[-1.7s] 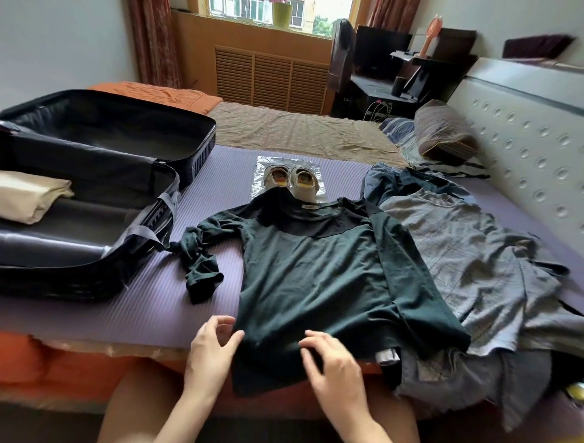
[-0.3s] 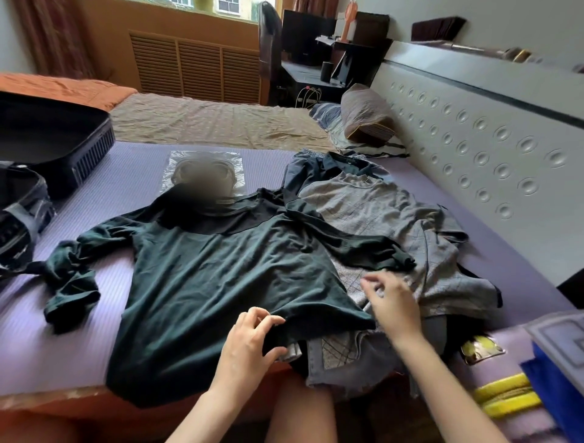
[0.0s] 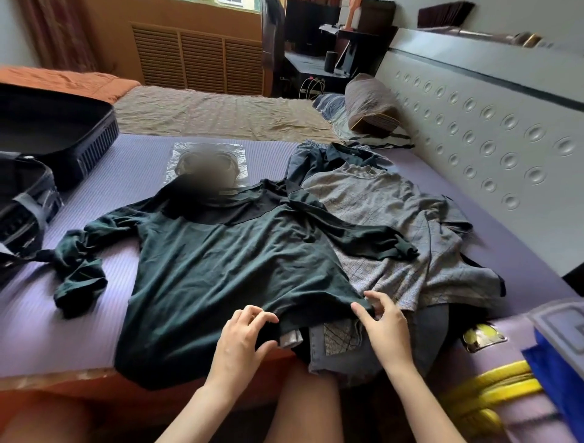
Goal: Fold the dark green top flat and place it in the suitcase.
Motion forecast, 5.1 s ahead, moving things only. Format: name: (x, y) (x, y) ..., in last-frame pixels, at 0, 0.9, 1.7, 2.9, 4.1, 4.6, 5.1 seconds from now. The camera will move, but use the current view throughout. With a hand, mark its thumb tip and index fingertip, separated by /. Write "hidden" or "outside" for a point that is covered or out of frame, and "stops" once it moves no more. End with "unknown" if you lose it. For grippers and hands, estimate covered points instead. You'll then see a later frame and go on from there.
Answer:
dark green long-sleeved top: (233, 274) (233, 280) (237, 271) (220, 270) (210, 262) (207, 258) (222, 259)
left hand: (277, 350)/(278, 321) (264, 373)/(261, 361) (190, 304)/(176, 295) (150, 256)/(146, 243) (133, 207)/(121, 194) (108, 193)/(107, 189) (166, 228)/(159, 226)
right hand: (353, 307)/(362, 295) (366, 325)/(370, 319) (342, 282)/(345, 275) (269, 239)/(268, 231) (169, 185)/(170, 172) (172, 166)/(167, 164) (172, 225)/(172, 212)

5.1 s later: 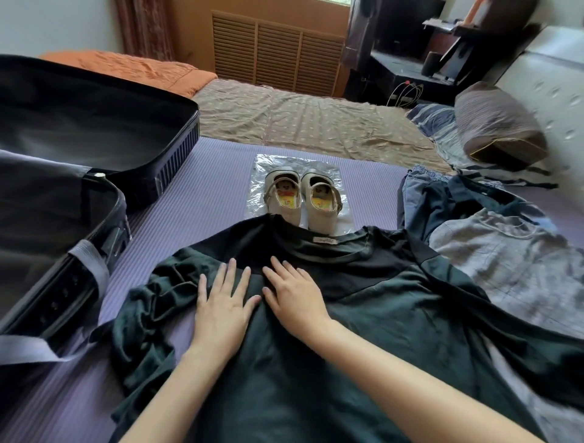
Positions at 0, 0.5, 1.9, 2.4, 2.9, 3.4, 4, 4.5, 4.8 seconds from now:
dark green long-sleeved top: (328, 352) (340, 361) (341, 439) (355, 393) (347, 377) (327, 343) (327, 345) (332, 348) (334, 346)
left hand: (255, 291)/(242, 280) (243, 312)/(228, 294) (147, 400)/(152, 376) (192, 363)/(197, 325) (198, 301)/(201, 296) (252, 244)/(245, 229) (237, 223)/(229, 223) (220, 284)/(216, 269) (227, 282)/(218, 272)
right hand: (263, 287)/(262, 264) (276, 328)/(270, 286) (285, 352)/(269, 355) (285, 396)/(288, 354) (318, 326)/(317, 331) (362, 264)/(371, 258) (388, 247)/(390, 248) (309, 304)/(313, 279) (317, 289)/(319, 288)

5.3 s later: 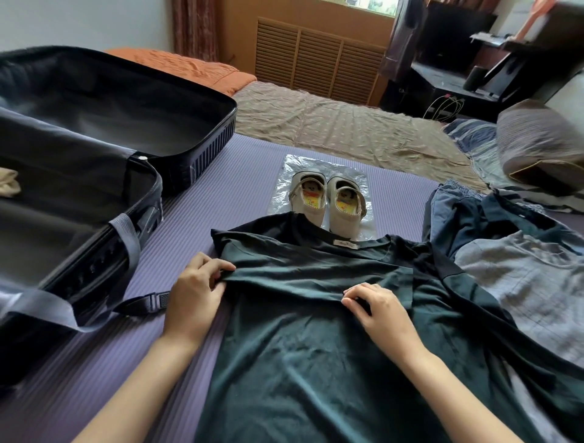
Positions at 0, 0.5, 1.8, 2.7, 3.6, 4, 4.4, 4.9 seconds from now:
dark green long-sleeved top: (342, 352) (344, 347) (332, 342) (330, 346) (338, 359) (340, 356) (341, 360) (335, 358)
left hand: (224, 286)/(236, 271) (228, 265)/(220, 259) (259, 253)/(243, 226) (278, 271)/(258, 237) (336, 307)/(333, 275) (352, 317)/(341, 277) (349, 306)/(346, 282) (455, 370)/(446, 343)
right hand: (342, 302)/(343, 304) (274, 242)/(275, 238) (326, 271)/(340, 250) (352, 294)/(367, 266) (407, 328)/(408, 326) (379, 313)/(374, 297) (424, 327)/(415, 304) outside

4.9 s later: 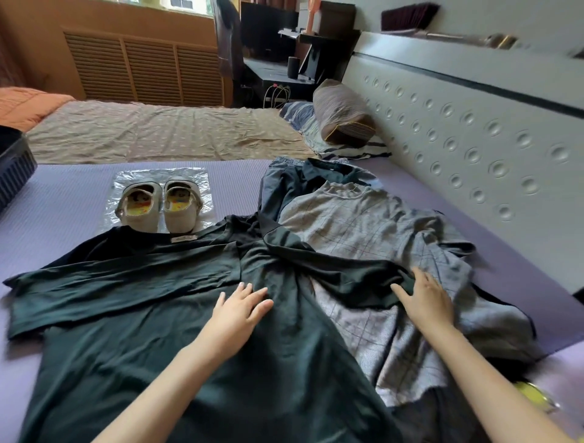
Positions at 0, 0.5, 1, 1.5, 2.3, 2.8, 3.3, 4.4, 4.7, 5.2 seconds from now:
dark green long-sleeved top: (196, 338) (198, 340) (197, 348) (195, 348) (195, 346) (185, 332) stops
left hand: (268, 299)/(267, 284) (264, 281)/(275, 280) (255, 309)/(257, 309) (262, 303)/(272, 308) (151, 283)/(156, 276) (90, 268)/(94, 260) (150, 278)/(152, 265) (217, 266)/(212, 241) (226, 270)/(219, 248) (227, 271)/(218, 249)
right hand: (394, 284)/(413, 271) (368, 280)/(368, 271) (319, 309)/(304, 296) (282, 320)/(276, 310) (247, 280)/(248, 268) (218, 225)/(227, 226) (276, 229)/(270, 228) (274, 246)/(279, 234) (285, 257)/(290, 239) (289, 260)/(289, 251)

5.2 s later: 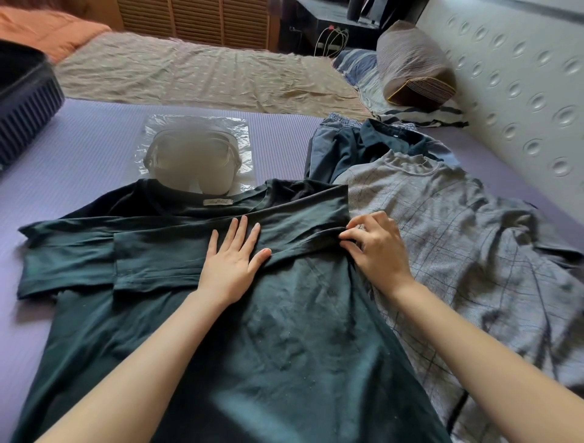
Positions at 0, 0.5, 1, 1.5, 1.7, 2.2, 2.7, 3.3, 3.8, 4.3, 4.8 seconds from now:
dark green long-sleeved top: (214, 311) (213, 310) (218, 314) (222, 314) (223, 311) (223, 310) (216, 309) (218, 323) (201, 342) (187, 346) (200, 348)
left hand: (266, 248)/(257, 220) (272, 247)/(258, 219) (228, 234)/(218, 210) (144, 234)/(139, 219) (143, 230)/(139, 224) (139, 222)/(131, 208) (178, 254)/(174, 223) (93, 340)/(99, 323) (26, 386)/(10, 357) (46, 384)/(32, 392) (49, 368)/(30, 384)
right hand: (341, 244)/(343, 234) (354, 233)/(357, 230) (303, 237)/(313, 212) (282, 219)/(285, 195) (286, 221)/(288, 199) (285, 219)/(289, 197) (221, 262)/(235, 228) (174, 330)/(197, 272) (135, 284)/(152, 245) (10, 293)/(66, 257) (104, 217)/(100, 240)

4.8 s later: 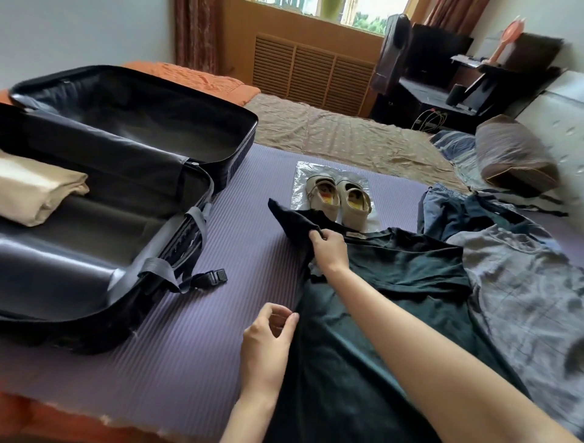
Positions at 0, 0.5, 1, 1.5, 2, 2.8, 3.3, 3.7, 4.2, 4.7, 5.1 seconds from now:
dark green long-sleeved top: (383, 329) (404, 334) (400, 328) (398, 320) (396, 319) (401, 327) (424, 354) (443, 379) (453, 386) (450, 388) (448, 384)
left hand: (296, 313)/(292, 318) (373, 323)/(377, 322) (359, 311)/(355, 294) (356, 310)/(354, 287) (356, 311)/(353, 289) (361, 311)/(355, 287) (343, 383)/(340, 350) (367, 431)/(355, 424) outside outside/(341, 430) outside/(335, 422)
right hand: (311, 230)/(313, 244) (395, 269)/(403, 267) (334, 244)/(339, 228) (364, 217)/(365, 221) (337, 205)/(341, 206) (351, 269)/(352, 250) (373, 368)/(350, 346) (374, 378)/(367, 374) (414, 417)/(402, 389) outside/(415, 394) outside/(416, 398)

